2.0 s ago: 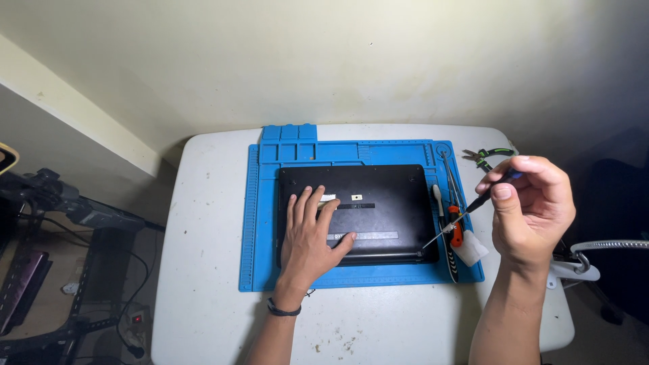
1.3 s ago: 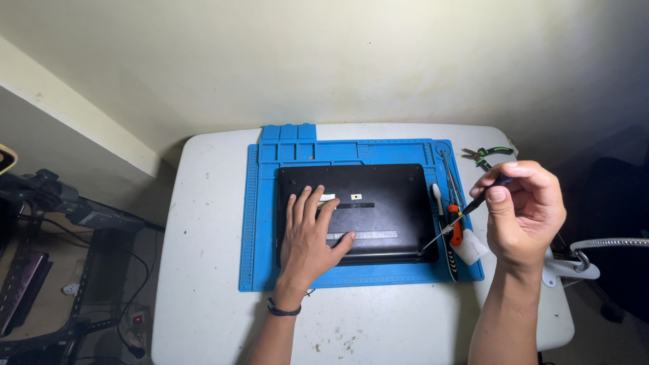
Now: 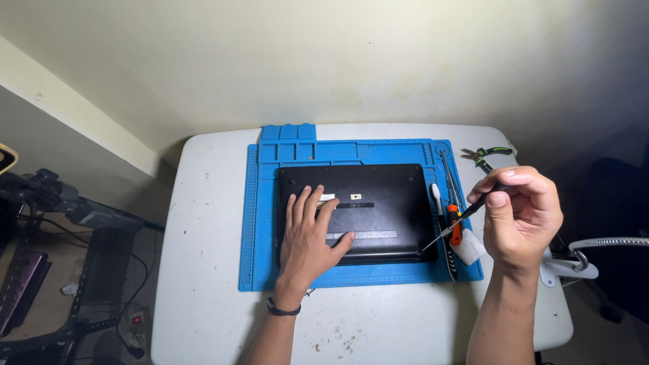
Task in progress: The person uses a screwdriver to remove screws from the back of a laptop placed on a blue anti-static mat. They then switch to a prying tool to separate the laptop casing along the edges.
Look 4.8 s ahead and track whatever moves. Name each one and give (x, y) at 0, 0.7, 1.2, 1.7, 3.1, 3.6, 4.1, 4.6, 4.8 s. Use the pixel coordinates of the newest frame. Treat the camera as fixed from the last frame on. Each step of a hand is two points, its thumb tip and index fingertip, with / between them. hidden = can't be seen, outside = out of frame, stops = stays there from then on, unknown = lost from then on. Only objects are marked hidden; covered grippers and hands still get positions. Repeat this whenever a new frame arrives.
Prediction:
right hand: (497, 192)/(505, 181) (491, 197)/(499, 188) (504, 212)/(503, 196) (504, 219)/(506, 193) (485, 197)/(504, 179) (485, 198)/(504, 182) (484, 201)/(500, 185) (484, 202)/(500, 187) (481, 206)/(498, 190)

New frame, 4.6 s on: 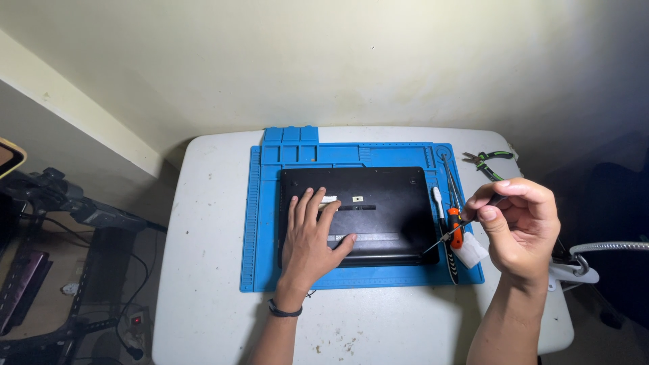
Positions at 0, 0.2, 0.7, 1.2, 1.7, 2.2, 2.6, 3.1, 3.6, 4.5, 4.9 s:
black screwdriver with blue cap: (461, 225) (460, 225) (461, 227) (463, 224) (460, 219) (460, 219) (471, 220) (463, 193) (431, 189) (405, 191) (404, 193)
left hand: (354, 233)/(339, 203) (354, 233)/(339, 203) (354, 233)/(339, 203) (354, 234)/(339, 204) (354, 234)/(339, 203) (354, 234)/(339, 203) (354, 233)/(340, 203) (368, 235)/(372, 225) (366, 210)/(369, 204) (371, 203)/(372, 203) (378, 205)/(377, 207)
right hand: (486, 206)/(502, 190) (483, 209)/(499, 194) (488, 208)/(504, 194) (473, 213)/(498, 193) (482, 203)/(495, 174) (483, 202)/(494, 173) (499, 203)/(519, 176) (512, 171)/(552, 149) (468, 173)/(501, 152) (433, 174)/(463, 149) (430, 175)/(459, 151)

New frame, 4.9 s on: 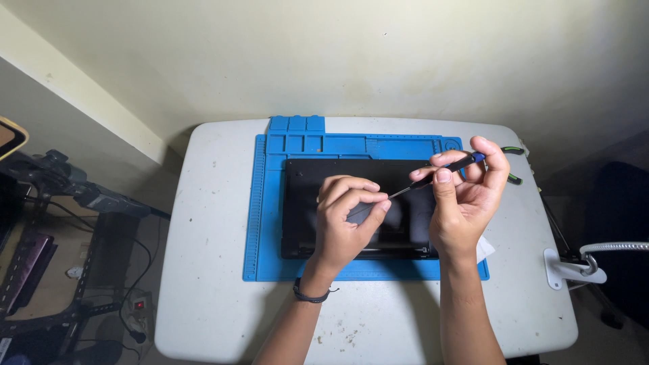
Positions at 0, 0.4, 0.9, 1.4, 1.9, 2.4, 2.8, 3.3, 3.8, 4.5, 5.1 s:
black screwdriver with blue cap: (413, 187) (410, 186) (396, 196) (342, 217) (317, 227) (308, 212) (311, 199) (310, 198) (308, 199) (307, 203) (302, 207)
left hand: (386, 198)/(384, 199) (390, 200)/(384, 200) (327, 188)/(335, 184) (301, 183)/(320, 182) (305, 188)/(326, 193) (313, 214)/(312, 215) (321, 201)/(306, 197) (310, 203)/(309, 190) (307, 194)/(318, 187) (321, 200)/(314, 196) (305, 206)/(320, 207)
right hand: (441, 168)/(473, 144) (438, 167)/(469, 144) (433, 178)/(464, 148) (361, 200)/(371, 173) (319, 226)/(313, 208) (299, 207)/(291, 190) (303, 185)/(300, 142) (306, 187)/(295, 148) (312, 178)/(295, 151) (305, 184)/(294, 163) (296, 191)/(284, 174)

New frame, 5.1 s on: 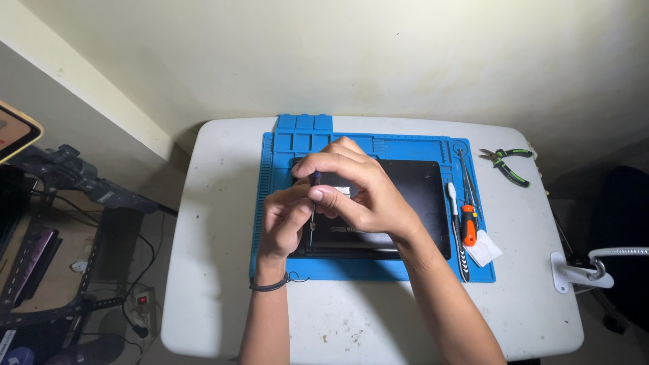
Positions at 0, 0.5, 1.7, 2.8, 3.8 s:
black screwdriver with blue cap: (313, 206) (313, 206) (320, 196) (357, 201) (395, 174)
left hand: (316, 205)/(330, 206) (305, 198)/(314, 191) (302, 189)/(304, 185) (305, 225)/(320, 218) (323, 225)/(336, 211)
right hand: (309, 190)/(297, 172) (312, 186)/(295, 160) (322, 172)/(310, 143) (384, 170)/(392, 143) (442, 148)/(465, 125)

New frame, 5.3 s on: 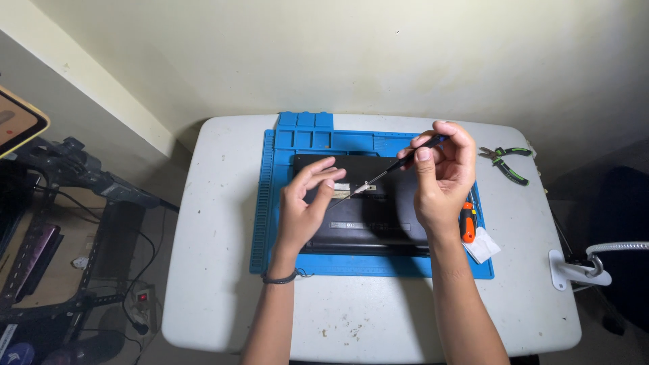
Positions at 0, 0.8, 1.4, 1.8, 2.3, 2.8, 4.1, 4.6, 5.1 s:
black screwdriver with blue cap: (384, 173) (325, 220) (412, 170) (422, 193) (431, 196) (448, 213) (467, 189) (558, 226) (554, 224)
black laptop: (367, 205) (367, 205) (367, 205) (369, 206) (370, 203) (372, 205) (370, 188) (363, 188) (361, 186)
left hand: (332, 181)/(336, 159) (297, 179)/(313, 164) (288, 193)/(293, 178) (297, 204)/(285, 191) (300, 197)/(288, 190) (301, 194)/(299, 182) (368, 211)/(372, 210) (357, 212)/(361, 210) (356, 211)/(360, 216)
right hand: (424, 147)/(438, 126) (334, 210)/(330, 199) (468, 157)/(479, 152) (475, 180)/(476, 181) (476, 176)/(473, 175) (485, 180)/(480, 174) (534, 172)/(537, 168) outside/(626, 238) outside

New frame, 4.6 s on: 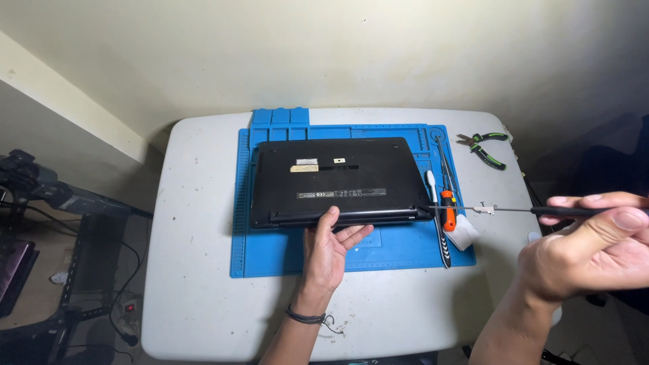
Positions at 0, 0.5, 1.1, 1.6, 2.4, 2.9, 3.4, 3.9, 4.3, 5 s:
black screwdriver with blue cap: (530, 210) (525, 208) (491, 205) (491, 193) (486, 193) (478, 196) (481, 221) (496, 209) (488, 201) (491, 198)
left hand: (335, 208)/(340, 206) (334, 207)/(339, 211) (330, 202)/(337, 200) (328, 205)/(334, 209) (332, 206)/(333, 203) (360, 206)/(362, 202) (348, 207)/(351, 206) (346, 206)/(346, 201) (346, 202)/(351, 194) (344, 206)/(348, 201)
right hand: (634, 204)/(594, 218) (625, 196)/(622, 182) (569, 181)/(575, 193) (613, 183)/(570, 162) (571, 158)/(548, 176) (546, 179)/(496, 188) (551, 225)/(514, 246) (555, 195)/(546, 211) (550, 196)/(521, 192) (570, 192)/(536, 186)

